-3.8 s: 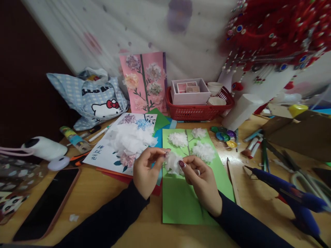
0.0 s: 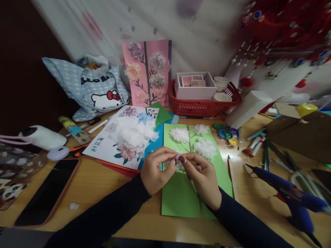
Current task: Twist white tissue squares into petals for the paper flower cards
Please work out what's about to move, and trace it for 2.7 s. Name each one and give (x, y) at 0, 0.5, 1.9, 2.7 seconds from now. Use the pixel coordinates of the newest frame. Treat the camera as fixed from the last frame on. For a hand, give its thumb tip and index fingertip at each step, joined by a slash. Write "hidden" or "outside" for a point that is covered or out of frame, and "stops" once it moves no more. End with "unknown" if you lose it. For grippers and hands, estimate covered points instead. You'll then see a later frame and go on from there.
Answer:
left hand: (172, 159)/(180, 160) (172, 157)/(179, 160) (171, 158)/(176, 166) (172, 159)/(176, 169)

